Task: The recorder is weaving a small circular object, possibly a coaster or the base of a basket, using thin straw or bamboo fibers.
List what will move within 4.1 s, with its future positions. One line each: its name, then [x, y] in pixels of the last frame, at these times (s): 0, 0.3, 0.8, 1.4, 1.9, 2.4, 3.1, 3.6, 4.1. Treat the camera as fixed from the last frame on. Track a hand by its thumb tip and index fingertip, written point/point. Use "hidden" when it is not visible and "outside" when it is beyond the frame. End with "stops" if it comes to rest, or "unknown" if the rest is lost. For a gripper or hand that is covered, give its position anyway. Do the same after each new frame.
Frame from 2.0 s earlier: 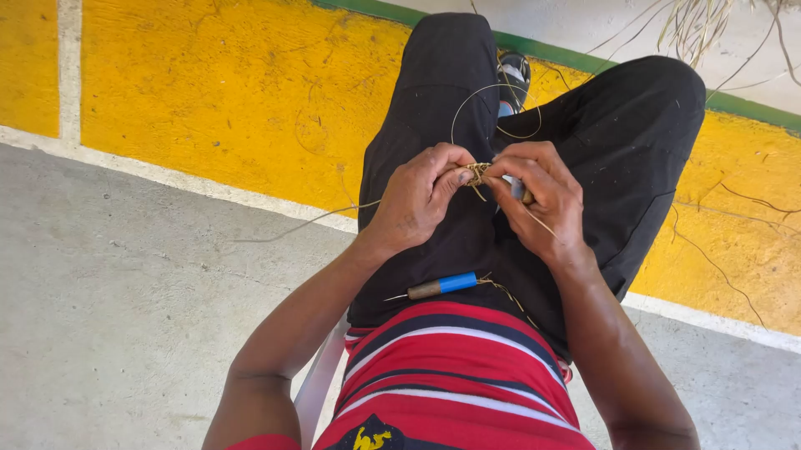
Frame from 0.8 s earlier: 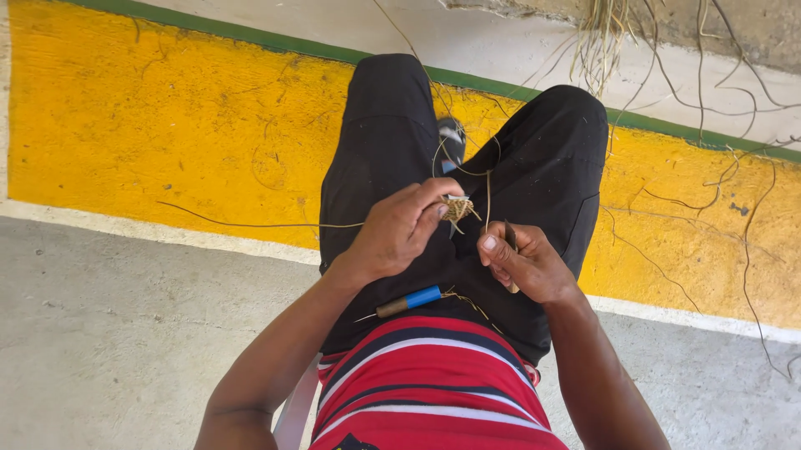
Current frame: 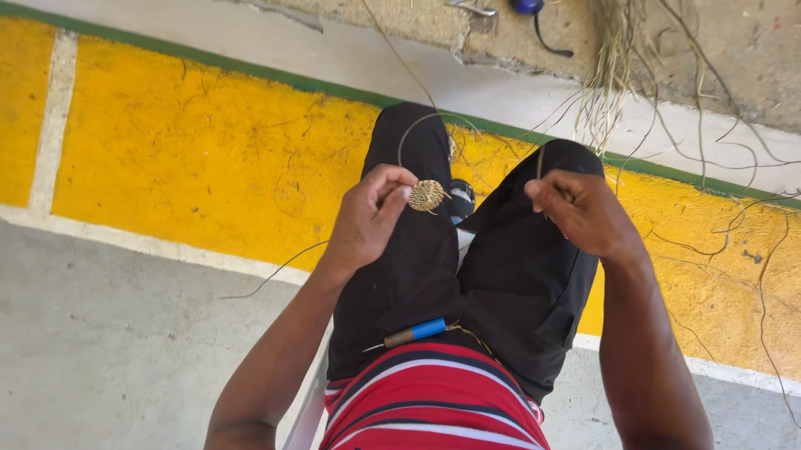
small woven straw disc with trailing strands: [425, 195] [397, 149] [372, 161] [368, 169] [376, 170] [357, 171] [355, 159] [359, 161] [401, 155]
wooden-handled knife: [566, 196] [599, 129] [563, 12] [560, 28] stops
blue-handled awl: [412, 334] [412, 334] [412, 334] [412, 334] [412, 334] [412, 334] [412, 334] [389, 299] [439, 223]
left hand: [406, 190]/[411, 182] [376, 151]/[378, 138] [353, 161]/[353, 153] [364, 170]/[362, 149] [349, 192]/[344, 181] [334, 169]/[330, 169] [355, 164]/[344, 156] [367, 165]/[352, 156] [408, 160]/[393, 149]
right hand: [530, 187]/[540, 210] [560, 93]/[572, 87] [566, 32]/[561, 4] [410, 164]/[403, 143] [390, 179]/[388, 168] [371, 172]/[367, 165] [382, 184]/[380, 162] [408, 314]/[389, 303] [434, 250]/[424, 237]

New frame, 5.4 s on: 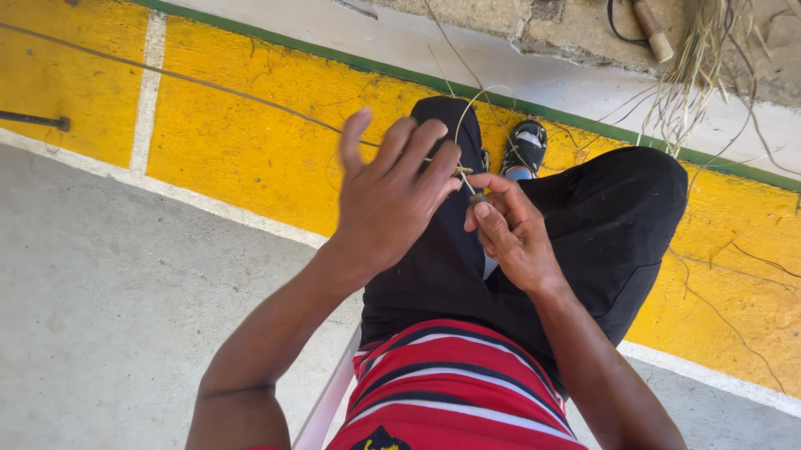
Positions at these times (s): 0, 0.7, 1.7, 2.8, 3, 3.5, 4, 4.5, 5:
small woven straw disc with trailing strands: [458, 171] [459, 191] [474, 170] [495, 163] [494, 160] [496, 166] [502, 166] [512, 152] [510, 163]
blue-handled awl: [481, 207] [483, 223] [510, 213] [526, 207] [530, 205] [535, 217] [551, 217] [549, 204] [561, 217]
left hand: [453, 183]/[450, 152] [456, 201]/[459, 189] [476, 182]/[474, 168] [495, 182]/[495, 160] [502, 174]/[502, 152] [505, 179]/[502, 160] [508, 177]/[511, 155] [514, 162]/[513, 143] [514, 175]/[514, 154]
right hand: [482, 205]/[474, 181] [475, 230]/[473, 199] [490, 214]/[489, 178] [511, 209]/[512, 178] [530, 201]/[512, 173] [526, 200]/[512, 174] [522, 209]/[523, 173] [541, 202]/[533, 162] [530, 208]/[538, 171]

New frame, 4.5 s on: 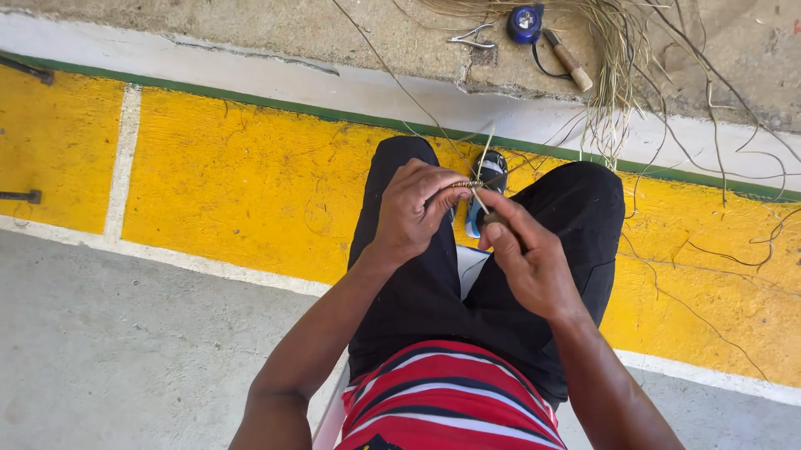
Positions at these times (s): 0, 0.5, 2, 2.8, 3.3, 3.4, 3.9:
small woven straw disc with trailing strands: [464, 186] [463, 195] [485, 196] [470, 203] [469, 188] [474, 189] [478, 192]
blue-handled awl: [494, 224] [500, 232] [516, 354] [522, 371] stops
left hand: [468, 195]/[464, 179] [468, 206]/[465, 188] [483, 199]/[483, 191] [465, 205]/[480, 192] [463, 191]/[474, 173] [468, 192]/[480, 174] [473, 196]/[491, 179]
right hand: [495, 226]/[485, 193] [486, 231]/[487, 199] [519, 357]/[519, 344] unknown

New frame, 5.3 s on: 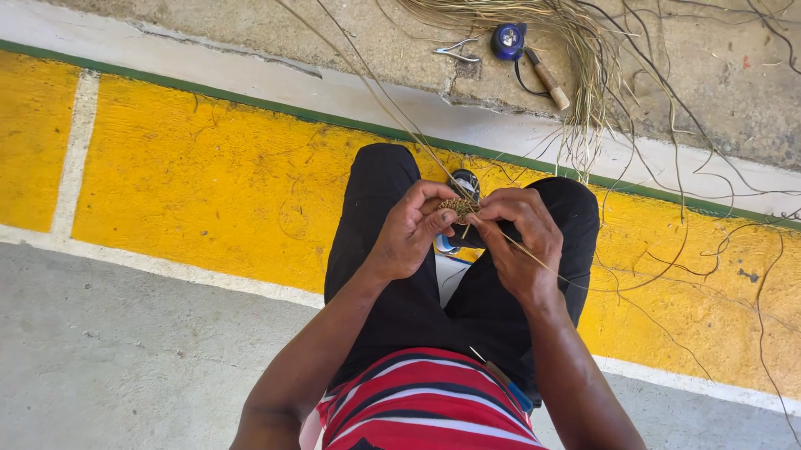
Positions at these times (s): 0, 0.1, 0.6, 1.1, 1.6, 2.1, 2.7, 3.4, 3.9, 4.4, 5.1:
small woven straw disc with trailing strands: [459, 209] [456, 211] [442, 217] [432, 230] [380, 204] [369, 216] [368, 214] [365, 217] [367, 216] [371, 215] [377, 218]
left hand: [448, 213]/[455, 199] [448, 215]/[455, 204] [431, 217]/[437, 210] [422, 227]/[431, 220] [367, 207]/[363, 198] [346, 189]/[327, 180] [361, 190]/[323, 191] [352, 216]/[356, 207] [356, 217]/[360, 210] [369, 213]/[354, 210] [368, 216]/[373, 211]
right hand: [470, 218]/[485, 210] [467, 218]/[481, 210] [470, 228]/[467, 213] [493, 100]/[482, 98] [394, 213]/[395, 201] [388, 219]/[385, 215] [389, 218]/[385, 213] [374, 223]/[376, 213] [379, 220]/[381, 211] [379, 219]/[381, 210] [381, 189]/[380, 187]

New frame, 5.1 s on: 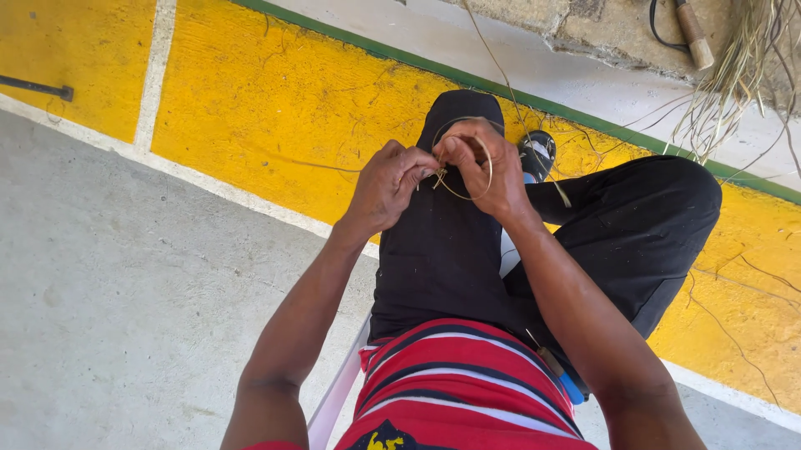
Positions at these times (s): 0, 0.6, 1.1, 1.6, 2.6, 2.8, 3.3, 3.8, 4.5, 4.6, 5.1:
small woven straw disc with trailing strands: [439, 171] [456, 174] [467, 185] [432, 160] [457, 180] [449, 173] [451, 175] [459, 176] [536, 259] [511, 236] [462, 157]
left hand: [429, 168]/[436, 163] [450, 176]/[463, 165] [452, 186]/[473, 177] [424, 151]/[434, 146] [451, 164]/[464, 158] [443, 170]/[458, 158] [443, 175]/[437, 164] [459, 174]/[457, 169] [529, 247]/[530, 242] [505, 222]/[507, 215] [455, 144]/[462, 140]
right hand: [449, 138]/[448, 137] [479, 153]/[476, 130] unknown

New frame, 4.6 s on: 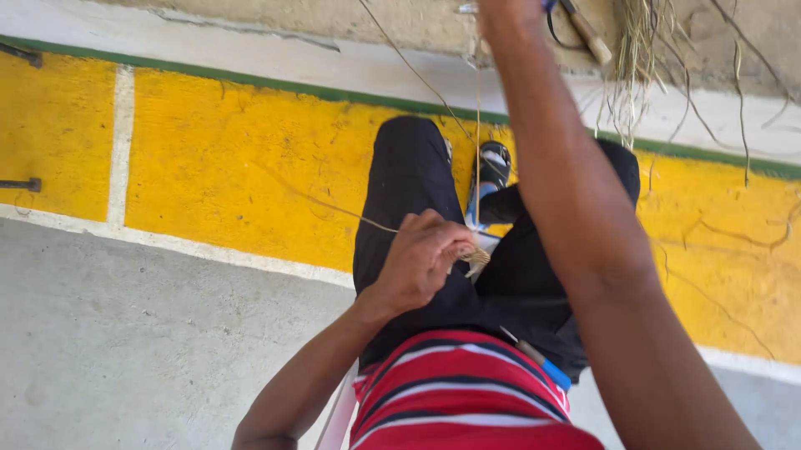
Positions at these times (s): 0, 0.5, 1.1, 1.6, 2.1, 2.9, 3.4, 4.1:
small woven straw disc with trailing strands: [473, 256] [416, 189] [425, 196] [429, 199] [451, 223] [392, 190] [398, 196] [403, 200]
left hand: [464, 244]/[466, 236] [407, 179]/[413, 174] [422, 185]/[428, 177] [428, 190]/[434, 180] [435, 204]/[445, 195] [382, 187]/[387, 185] [392, 199]/[398, 190] [396, 210]/[410, 196]

